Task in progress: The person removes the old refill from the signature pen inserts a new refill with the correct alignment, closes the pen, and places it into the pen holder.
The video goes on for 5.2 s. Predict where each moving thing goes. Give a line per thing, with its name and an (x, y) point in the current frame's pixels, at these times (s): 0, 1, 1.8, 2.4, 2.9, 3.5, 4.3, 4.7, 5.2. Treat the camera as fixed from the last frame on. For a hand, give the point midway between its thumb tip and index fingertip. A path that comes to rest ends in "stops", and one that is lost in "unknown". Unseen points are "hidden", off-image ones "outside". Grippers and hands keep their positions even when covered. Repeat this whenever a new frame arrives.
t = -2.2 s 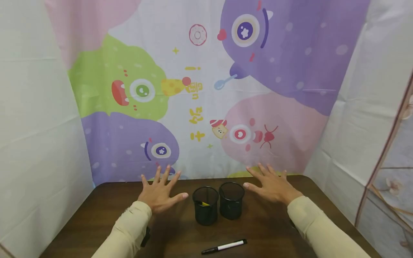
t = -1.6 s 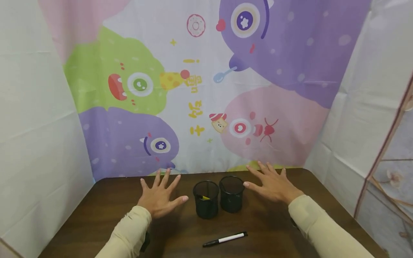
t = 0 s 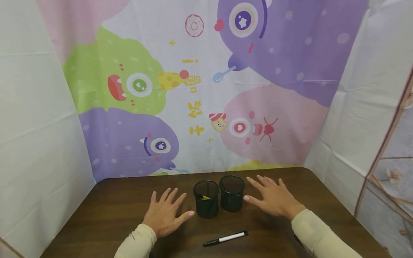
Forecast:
black pen front section with cap: (212, 243) (212, 243) (212, 243) (212, 243) (214, 240) (214, 238) (214, 228) (215, 225) (215, 222)
white pen barrel: (233, 237) (233, 237) (233, 237) (233, 237) (232, 236) (231, 235) (232, 222) (232, 220) (233, 219)
left hand: (188, 199) (198, 209) (208, 218) (214, 231) (214, 236) (213, 235) (215, 224) (217, 221) (218, 218)
right hand: (243, 185) (240, 196) (236, 203) (234, 207) (231, 208) (228, 209) (233, 210) stops

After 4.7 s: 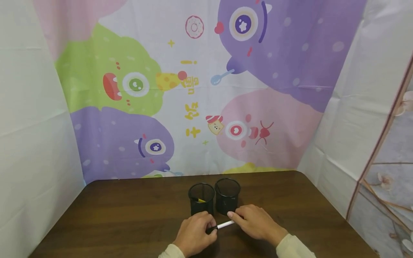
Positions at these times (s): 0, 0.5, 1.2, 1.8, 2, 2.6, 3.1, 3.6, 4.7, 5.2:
black pen front section with cap: (212, 229) (212, 226) (211, 222) (210, 219) (208, 218) (205, 213) stops
white pen barrel: (228, 224) (229, 222) (229, 219) (227, 218) (226, 217) (225, 214) (226, 213) (226, 213) (225, 214) (223, 216)
left hand: (212, 224) (214, 222) (216, 217) (215, 215) (214, 213) (212, 209) stops
right hand: (231, 214) (232, 215) (230, 215) (228, 215) (227, 214) (225, 212) (225, 210) (224, 212) (220, 213) (221, 216)

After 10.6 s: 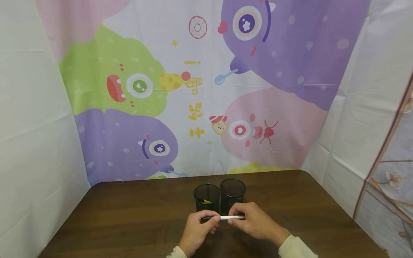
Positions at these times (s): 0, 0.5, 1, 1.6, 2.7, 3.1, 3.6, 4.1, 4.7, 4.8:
white pen barrel: (232, 217) (227, 217) (229, 218) (233, 217) (234, 217) (236, 215) (238, 215) (240, 216) (245, 216) (245, 216)
right hand: (226, 216) (227, 216) (227, 215) (226, 215) (228, 215) (230, 214) (233, 214) (235, 214) (239, 214) (239, 215)

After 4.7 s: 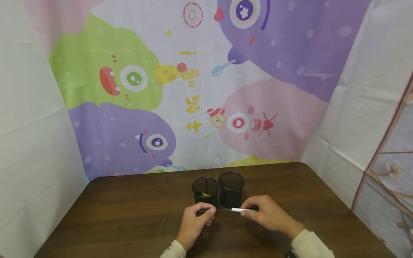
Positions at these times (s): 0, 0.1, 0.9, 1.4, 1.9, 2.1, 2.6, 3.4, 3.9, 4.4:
white pen barrel: (243, 210) (243, 210) (244, 210) (244, 209) (244, 210) (245, 210) (246, 212) (245, 217) stops
right hand: (238, 208) (238, 209) (240, 209) (241, 209) (242, 210) (242, 211) (243, 212) (243, 217) stops

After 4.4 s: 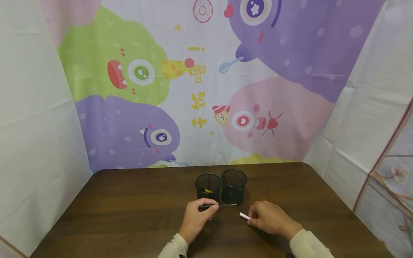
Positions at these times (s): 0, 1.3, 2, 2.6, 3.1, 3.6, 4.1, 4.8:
right hand: (245, 217) (237, 211) (229, 206) (226, 207) (224, 205) (222, 204) (224, 205) (228, 206)

